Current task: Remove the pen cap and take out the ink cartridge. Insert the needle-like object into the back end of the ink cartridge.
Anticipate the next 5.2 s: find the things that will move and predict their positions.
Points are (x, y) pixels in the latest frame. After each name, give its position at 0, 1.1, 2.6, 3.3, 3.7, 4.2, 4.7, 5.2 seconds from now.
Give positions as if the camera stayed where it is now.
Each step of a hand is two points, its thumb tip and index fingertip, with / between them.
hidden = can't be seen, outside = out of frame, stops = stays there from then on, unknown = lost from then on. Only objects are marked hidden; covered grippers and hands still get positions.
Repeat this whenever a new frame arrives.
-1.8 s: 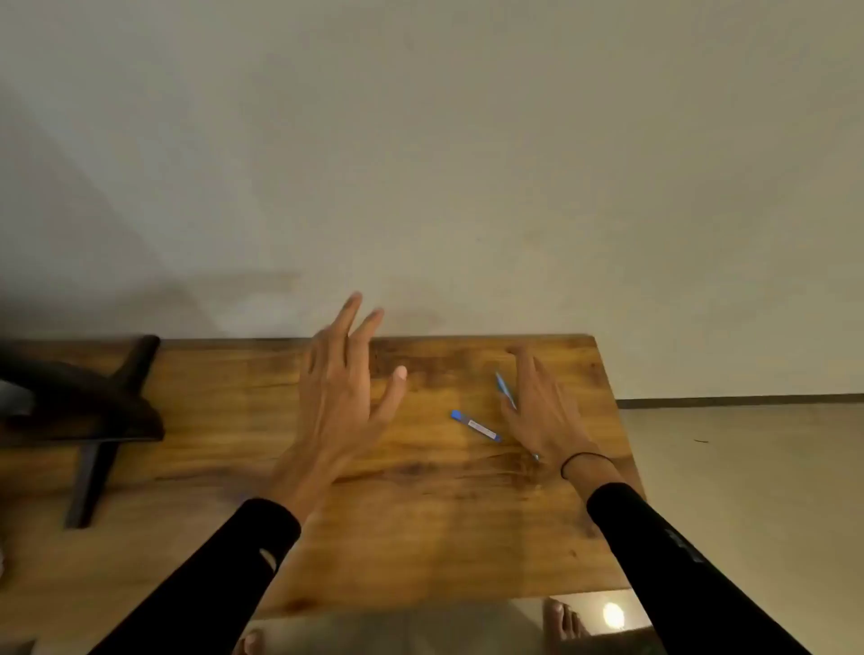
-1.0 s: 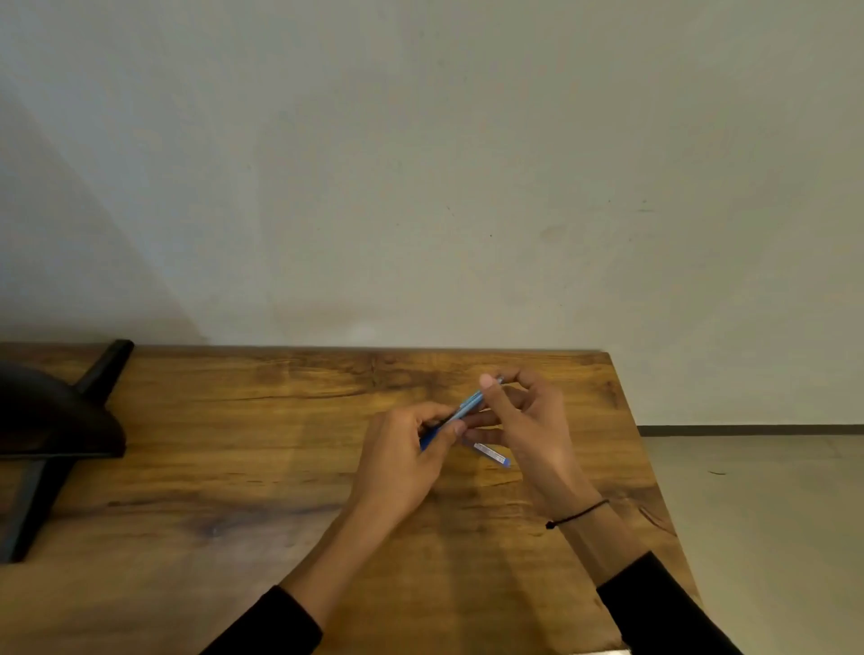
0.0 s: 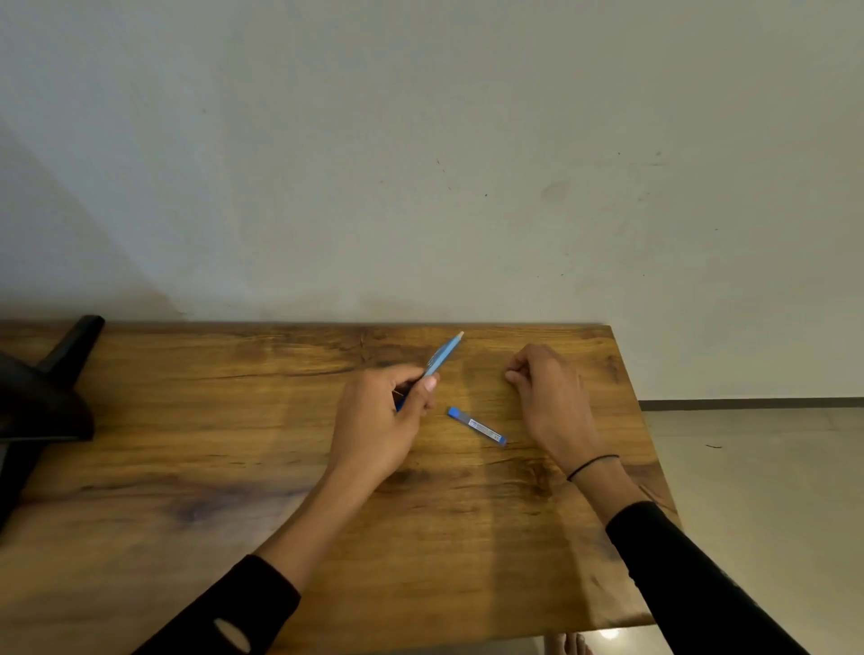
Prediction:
blue mechanical pencil: (427, 374) (445, 384) (425, 386) (433, 383) hidden hidden hidden (423, 377)
clear pencil lead tube: (482, 429) (482, 429) (478, 413) (536, 394) (521, 374) (456, 369) (451, 374) (503, 388)
small blue tube cap: (452, 412) (452, 412) (458, 395) (471, 424) (469, 407) stops
tiny white eraser plug: (460, 334) (488, 355) hidden hidden hidden hidden hidden hidden
thin graphite lead: hidden hidden hidden hidden hidden hidden (410, 357) (380, 351)
left hand: (431, 373)/(439, 383) (445, 387)/(449, 383) (447, 384)/(451, 395) (470, 412)/(468, 421) (365, 324)/(459, 326) (290, 297)/(436, 244) (268, 291)/(407, 238) (247, 289)/(387, 237)
right hand: (513, 372)/(511, 373) (493, 348)/(489, 354) (462, 404)/(476, 404) (524, 381)/(534, 383) (493, 371)/(502, 364) (422, 371)/(434, 368) (427, 385)/(431, 380) (472, 383)/(485, 381)

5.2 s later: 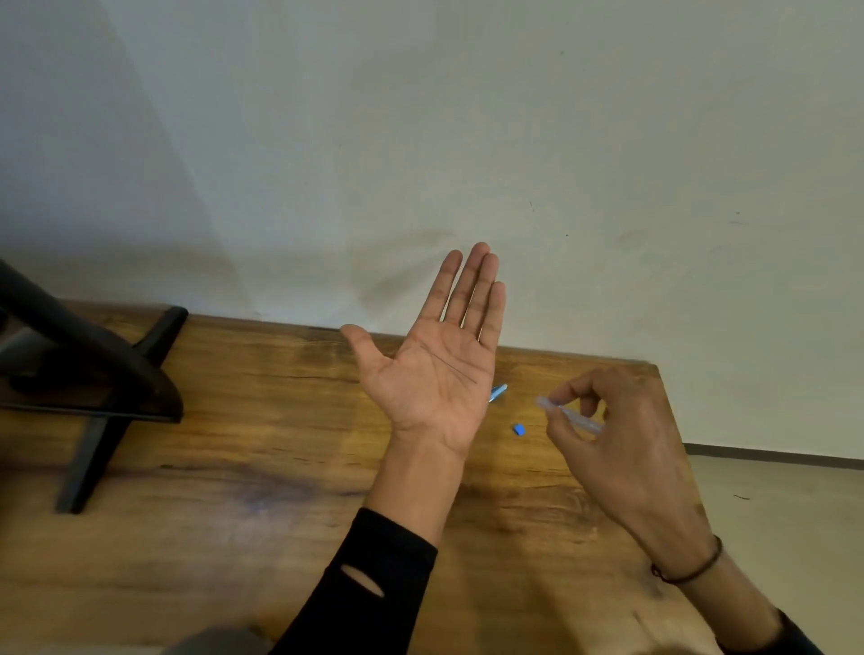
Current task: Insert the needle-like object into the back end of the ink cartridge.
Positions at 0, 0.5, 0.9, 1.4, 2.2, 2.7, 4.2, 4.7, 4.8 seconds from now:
blue mechanical pencil: (493, 397) hidden hidden hidden (493, 399) (548, 374) (597, 368) (587, 368) (589, 370)
clear pencil lead tube: (572, 416) (537, 465) stops
thin graphite lead: (458, 369) (485, 383) (491, 391) (524, 368) (576, 332) (655, 279) hidden hidden hidden
left hand: (350, 301)/(471, 264) (380, 308)/(504, 273) (393, 309)/(514, 279) (416, 315)/(537, 293) (493, 388)/(473, 365) (538, 372)/(541, 375) (582, 367)/(579, 367) (569, 365)/(567, 366) (573, 366)/(568, 367)
right hand: (540, 407)/(553, 407) (520, 451)/(528, 454) (570, 383)/(566, 383) (511, 399)/(522, 394) (568, 349)/(570, 356) (640, 298)/(638, 309) (637, 291)/(639, 304) (608, 384)/(606, 386) (598, 410)/(588, 411)

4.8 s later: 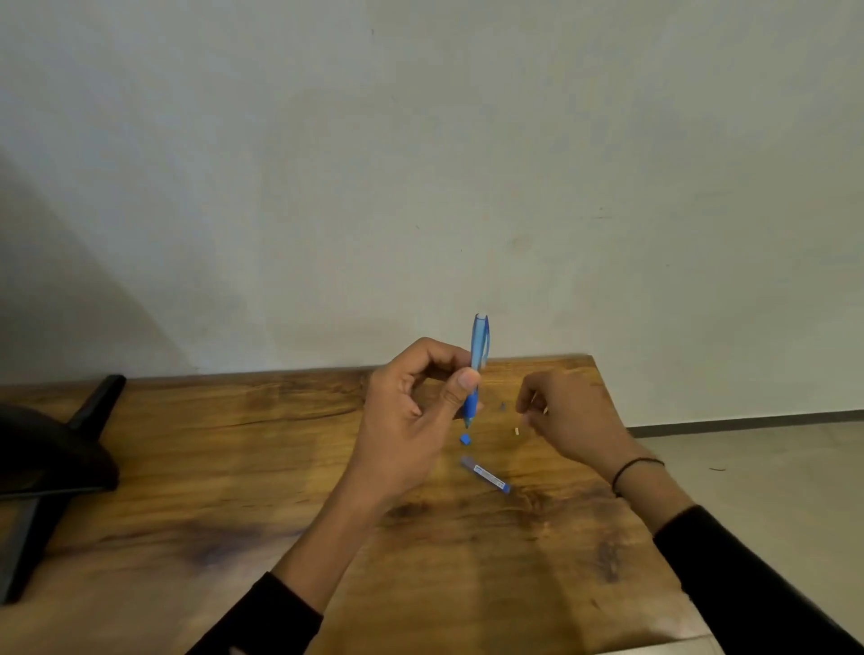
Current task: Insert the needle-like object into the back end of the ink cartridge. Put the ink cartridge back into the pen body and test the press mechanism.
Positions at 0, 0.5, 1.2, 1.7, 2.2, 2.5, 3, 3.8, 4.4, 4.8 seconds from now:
blue mechanical pencil: (475, 370) (475, 370) (479, 380) (481, 380) (479, 377) (474, 375) (472, 374) (474, 374) (477, 375) (475, 340)
translucent pencil end cap: (501, 406) (501, 406) (501, 406) (501, 406) (501, 406) (501, 406) (498, 382) (490, 316) (488, 326) (491, 272)
tiny white eraser plug: (516, 431) (513, 434) (495, 324) (500, 330) (494, 330) (488, 327) (486, 326) (489, 326) hidden hidden
left hand: (470, 369)/(470, 370) (471, 371)/(473, 371) (477, 375)/(480, 375) (479, 375)/(481, 374) (478, 372)/(476, 374) (474, 372)/(471, 373) (473, 371)/(471, 370) (469, 372)/(472, 373) (473, 373)/(475, 375) (470, 342)/(475, 346)
right hand: (533, 407)/(522, 410) (518, 432)/(511, 424) (512, 306)/(505, 313) (520, 311)/(512, 323) (501, 327)/(503, 291) (511, 401)/(501, 386) (504, 375)/(508, 376) (499, 315)/(493, 307) (499, 328)/(497, 326) (485, 308)/(484, 309)

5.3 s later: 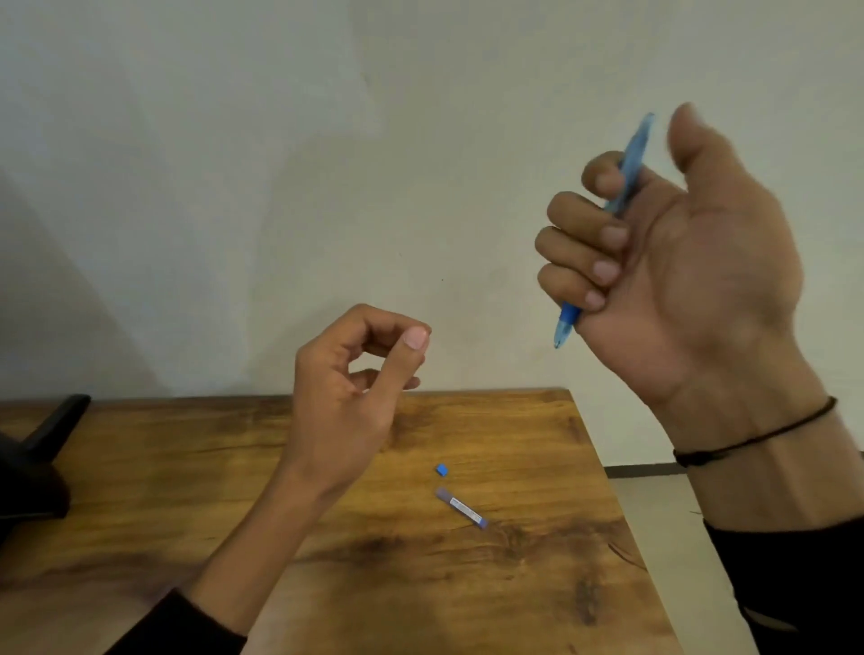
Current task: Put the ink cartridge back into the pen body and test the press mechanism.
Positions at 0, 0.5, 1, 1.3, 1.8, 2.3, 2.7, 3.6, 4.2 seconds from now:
blue mechanical pencil: (606, 228) (588, 254) (571, 257) (557, 261) (554, 269) (551, 277) (551, 277) (543, 279) (551, 293)
translucent pencil end cap: (648, 120) (647, 151) (615, 154) (594, 158) (589, 170) (585, 186) (583, 183) (571, 190) hidden
left hand: (412, 327)/(422, 336) (408, 326)/(416, 323) (418, 354)/(419, 333) (419, 358)/(420, 334) (422, 361)/(422, 337) (426, 377)/(426, 340) stops
right hand: (658, 129)/(616, 201) (638, 144)/(632, 235) (606, 146)/(602, 238) (586, 149)/(587, 238) (579, 155)/(582, 245) (576, 167)/(581, 251) (573, 170)/(578, 252) (563, 172)/(566, 247) (578, 200)/(591, 245)

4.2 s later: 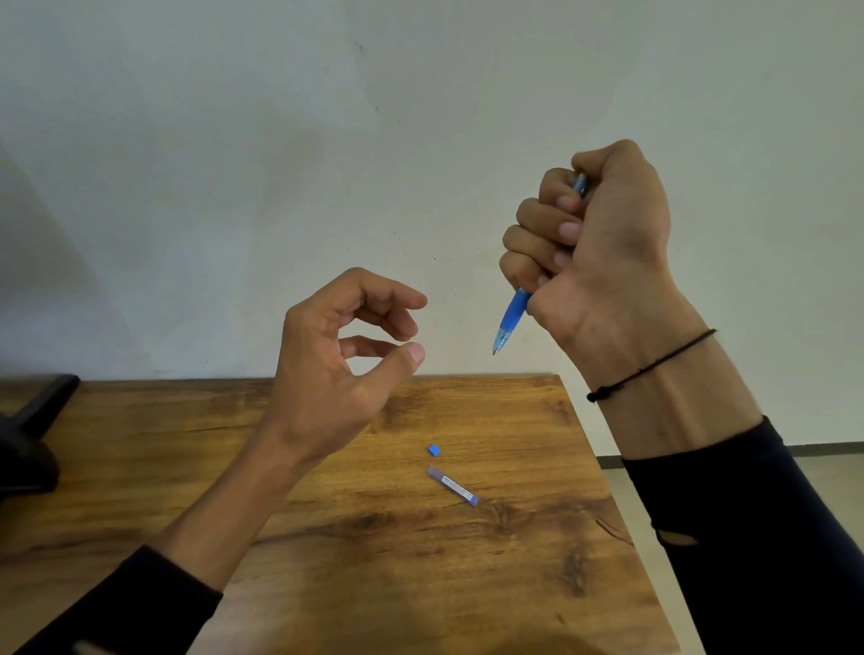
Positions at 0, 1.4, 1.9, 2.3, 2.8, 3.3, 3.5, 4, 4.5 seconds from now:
blue mechanical pencil: (543, 258) (560, 226) (557, 235) (555, 235) (549, 238) (550, 235) (549, 238) stops
translucent pencil end cap: hidden (606, 138) (607, 148) (605, 148) (588, 145) (582, 140) (581, 144) stops
right hand: (568, 168)/(581, 207) (611, 127)/(572, 189) (600, 141)/(595, 211) (596, 141)/(587, 212) (580, 133)/(581, 211) (577, 130)/(581, 209) (573, 134)/(578, 210) (576, 139)/(581, 213) (571, 141)/(576, 216)

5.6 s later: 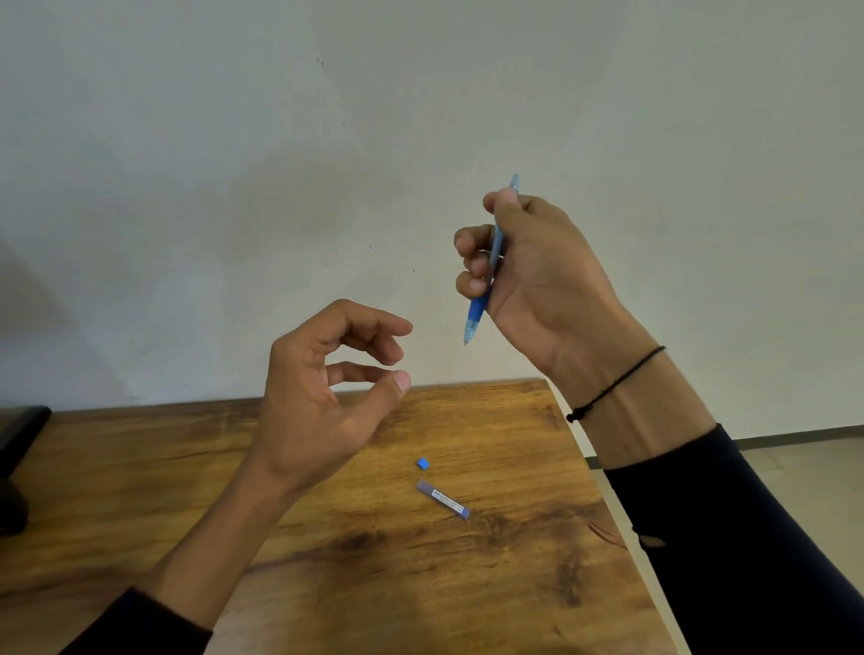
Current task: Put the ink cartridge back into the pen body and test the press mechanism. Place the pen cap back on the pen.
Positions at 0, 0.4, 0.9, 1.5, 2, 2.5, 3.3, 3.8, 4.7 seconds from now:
blue mechanical pencil: (493, 259) (489, 377) (484, 464) (480, 474) stops
clear pencil lead tube: (444, 500) (444, 500) (444, 500) (444, 500) (443, 509) (427, 462) (380, 431) (380, 440) (386, 459)
small blue tube cap: (423, 463) (423, 463) (423, 463) (423, 463) (423, 463) (423, 463) hidden hidden (397, 418)
translucent pencil end cap: (516, 180) (468, 324) (458, 423) (452, 426) (445, 430) hidden hidden hidden hidden
left hand: (408, 375)/(407, 331) (401, 380)/(405, 340) (398, 390)/(402, 354) (394, 387)/(396, 349) (398, 392)/(401, 372) (408, 439)/(397, 454) (387, 406)/(385, 421) (391, 417)/(386, 430) (401, 434)/(397, 440)
right hand: (505, 197)/(483, 207) (456, 335)/(471, 339) (458, 433)/(471, 418) (426, 473)/(450, 456) (436, 496)/(445, 473) (421, 465)/(439, 447) (425, 457)/(417, 450) (424, 428)/(418, 426) (398, 416)/(404, 411)

